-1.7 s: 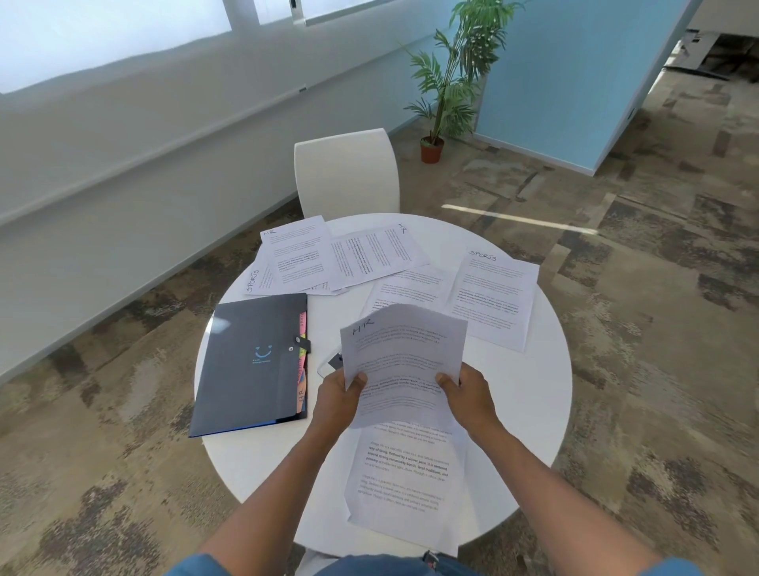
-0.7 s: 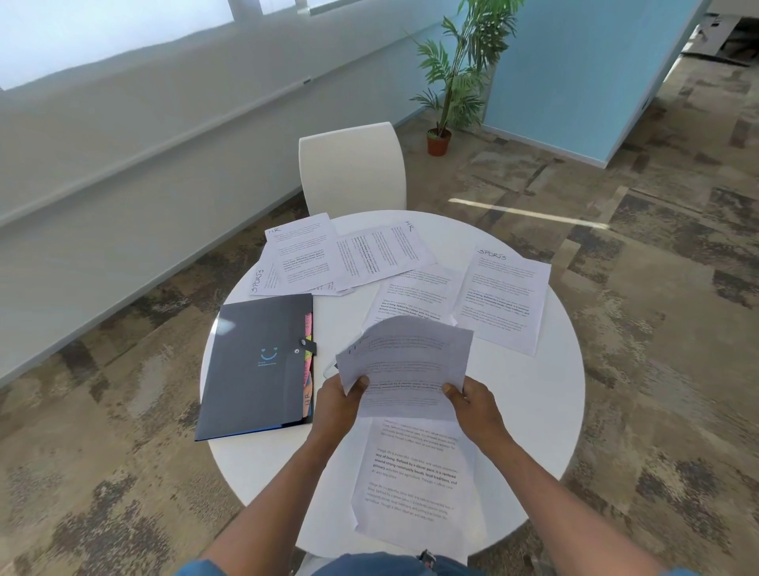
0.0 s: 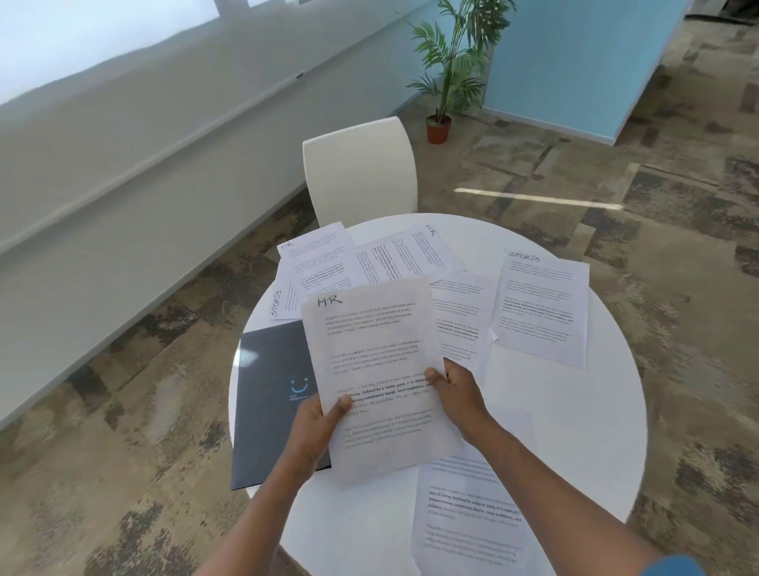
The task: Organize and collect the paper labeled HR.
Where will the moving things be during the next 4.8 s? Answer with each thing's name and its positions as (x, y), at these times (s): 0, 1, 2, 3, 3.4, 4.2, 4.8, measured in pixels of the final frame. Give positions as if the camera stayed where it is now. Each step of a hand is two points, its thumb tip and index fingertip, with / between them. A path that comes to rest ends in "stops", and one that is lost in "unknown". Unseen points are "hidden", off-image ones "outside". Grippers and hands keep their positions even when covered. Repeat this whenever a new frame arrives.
stack of HR papers: (379, 378) (283, 324) (289, 329) (342, 383) (359, 382) (379, 379) (421, 352)
sheet labeled HR: (401, 258) (398, 262) (388, 261) (363, 354) (380, 365) (384, 378) hidden
left hand: (348, 395)/(352, 392) (265, 322)/(263, 324) (269, 328)/(268, 324) (314, 354)/(326, 368) (331, 361)/(339, 367) (343, 379)/(355, 377) (383, 369)/(389, 359)
right hand: (425, 367)/(417, 364) (358, 302)/(378, 291) (378, 289)/(377, 287) (415, 381)/(395, 373) (441, 390)/(411, 381) (427, 365)/(429, 362) (465, 366)/(464, 355)

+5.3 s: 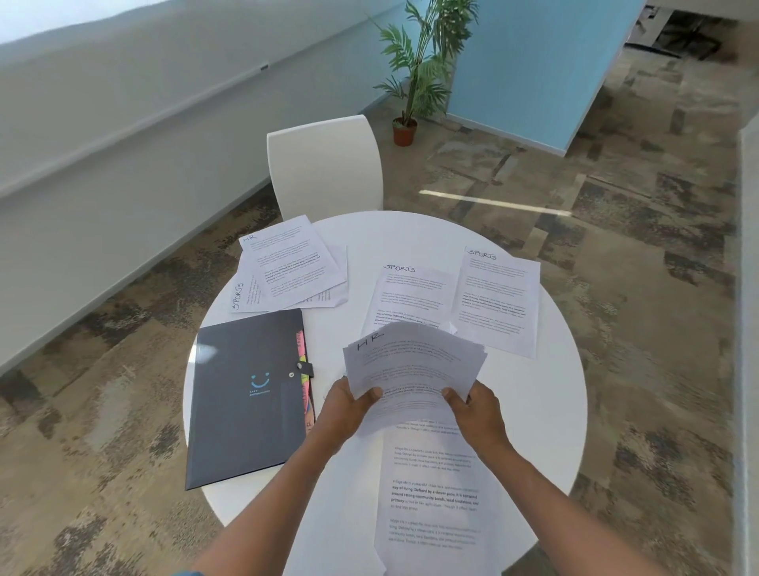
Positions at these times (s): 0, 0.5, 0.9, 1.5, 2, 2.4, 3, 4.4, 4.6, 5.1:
stack of HR papers: (413, 375) (416, 376) (405, 365) (302, 341) (240, 325) (238, 314) (231, 326) (330, 373) (358, 382) (400, 378)
sheet labeled HR: (291, 261) (291, 261) (291, 261) (291, 261) (291, 261) (296, 261) (300, 264) (400, 328) (407, 342) (391, 370)
left hand: (379, 386)/(379, 375) (376, 385)/(378, 375) (361, 369)/(367, 365) (265, 348)/(271, 350) (212, 333)/(215, 332) (212, 323)/(216, 324) (206, 336)/(208, 335) (326, 362)/(330, 366) (352, 368)/(353, 366) (379, 388)/(373, 381)
right hand: (446, 389)/(444, 380) (456, 387)/(453, 384) (442, 370)/(436, 365) (352, 329)/(348, 332) (322, 309)/(320, 308) (317, 275)/(333, 270) (318, 284)/(340, 272) (445, 380)/(443, 370) (458, 397)/(455, 388) (465, 402)/(471, 392)

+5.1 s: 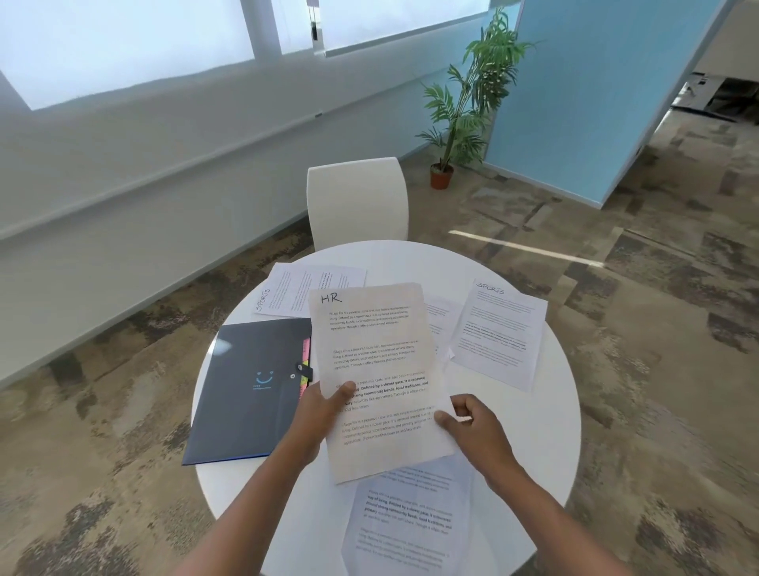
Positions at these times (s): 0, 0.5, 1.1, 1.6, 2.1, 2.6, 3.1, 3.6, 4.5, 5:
stack of HR papers: (379, 380) (410, 389) (413, 422) (402, 416) (389, 388) (375, 394) (379, 396) (382, 408) (376, 402) (374, 406)
dark gray smiley folder: (249, 388) (249, 388) (249, 388) (249, 388) (249, 388) (249, 388) (249, 388) (249, 388) (240, 377) (234, 379)
left hand: (358, 386)/(356, 381) (377, 406)/(378, 395) (374, 426)/(380, 418) (365, 432)/(371, 426) (353, 401)/(353, 399) (336, 405)/(338, 402) (282, 398)/(280, 386) (301, 427)/(269, 385) (256, 403)/(268, 395) (264, 426)/(251, 389)
right hand: (437, 411)/(445, 404) (444, 398)/(444, 386) (449, 433)/(447, 429) (439, 436)/(436, 435) (433, 402)/(431, 411) (406, 399)/(408, 390) (405, 397)/(404, 391) (409, 408)/(410, 405) (404, 405)/(404, 401) (402, 408)/(401, 404)

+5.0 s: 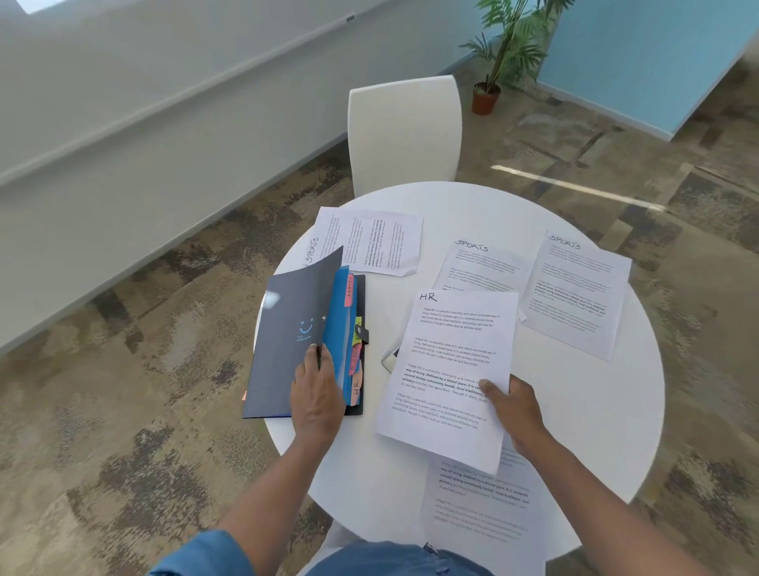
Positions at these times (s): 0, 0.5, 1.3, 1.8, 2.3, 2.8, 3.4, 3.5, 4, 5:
stack of HR papers: (451, 375) (446, 380) (446, 383) (445, 383) (452, 385) (455, 387) (407, 346) (398, 344) (378, 338) (355, 334)
left hand: (335, 390)/(319, 353) (321, 389)/(329, 362) (312, 406)/(322, 360) (318, 406)/(331, 396) (349, 413)/(322, 376) (313, 408)/(321, 366) (299, 393)/(310, 353) (299, 391)/(308, 351) (300, 386)/(305, 345) (303, 385)/(312, 344)
right hand: (482, 380)/(481, 375) (480, 387)/(478, 382) (481, 389)/(479, 384) (479, 388)/(478, 386) (488, 391)/(486, 385) (490, 391)/(489, 386) (439, 349)/(439, 345) (429, 347)/(431, 342) (417, 335)/(417, 345) (377, 331)/(380, 328)

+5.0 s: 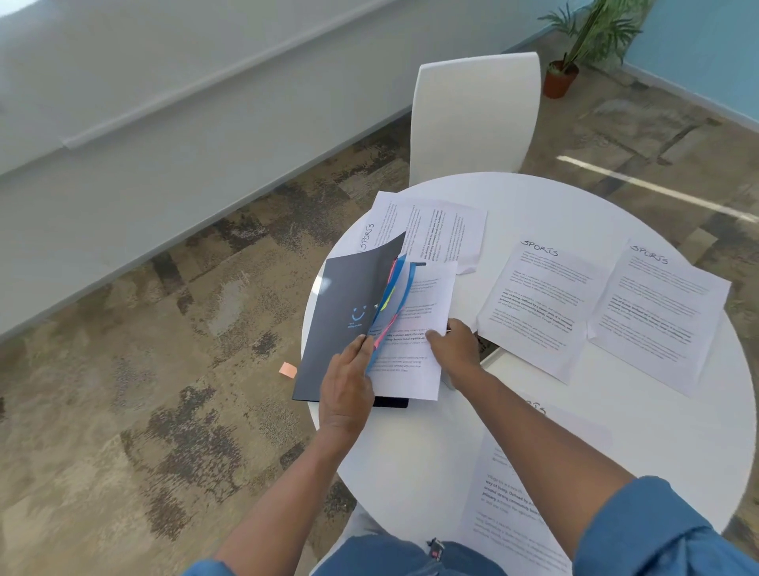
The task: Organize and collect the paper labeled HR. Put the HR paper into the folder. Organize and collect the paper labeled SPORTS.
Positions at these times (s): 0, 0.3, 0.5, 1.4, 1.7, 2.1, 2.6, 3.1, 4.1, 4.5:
stack of HR papers: (409, 333) (401, 334) (392, 349) (396, 355) hidden hidden hidden hidden hidden hidden
dark gray smiley folder: (349, 324) (353, 323) (355, 321) (358, 320) (361, 322) (364, 323) (356, 323) stops
sheet labeled SPORTS: (522, 505) (522, 505) (522, 505) (522, 505) (522, 505) (522, 505) (522, 505) (523, 490) (519, 460) (504, 426)
left hand: (354, 380)/(365, 339) (356, 382)/(372, 339) (357, 382)/(373, 337) (370, 367)/(382, 327) (389, 370)/(396, 330) (408, 377)/(413, 345) (437, 405)/(443, 385) (478, 453)/(462, 424) (493, 444)/(497, 452) (491, 424)/(489, 418)
right hand: (433, 334)/(436, 330) (416, 329)/(419, 327) (400, 324)/(401, 326) (416, 324)/(421, 310) (419, 341)/(422, 322) (438, 351)/(443, 336) (534, 399)/(528, 388) (603, 507)/(614, 489) (584, 486)/(597, 495) (567, 448)/(594, 468)

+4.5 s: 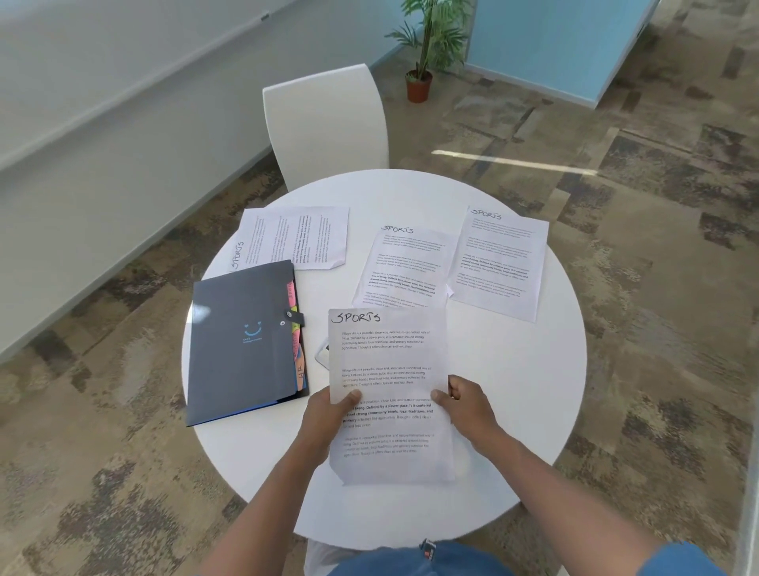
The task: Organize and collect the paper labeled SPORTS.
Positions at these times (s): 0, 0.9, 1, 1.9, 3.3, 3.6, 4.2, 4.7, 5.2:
sheet labeled SPORTS: (390, 394) (329, 345) (322, 346) (290, 358) (303, 373) (304, 374) (349, 361) (365, 356) (357, 357)
sheet labeled SPORTS: (406, 273) (409, 276) (404, 283) (391, 309) (369, 339) (362, 358) (352, 357) (366, 351) (358, 354)
left hand: (360, 393)/(360, 389) (296, 339)/(298, 335) (290, 340)/(293, 336) (256, 354)/(257, 352) (296, 361)/(301, 358) (311, 357)/(317, 358) (318, 363)/(319, 357) (329, 358)/(329, 349) (326, 362)/(327, 357)
right hand: (432, 393)/(455, 403) (400, 332)/(409, 313) (403, 339)/(408, 320) (412, 349)/(446, 317) (407, 383)/(409, 370) (407, 398)/(407, 384) (415, 382)/(419, 382) (407, 358)/(407, 352) (400, 348)/(404, 356)

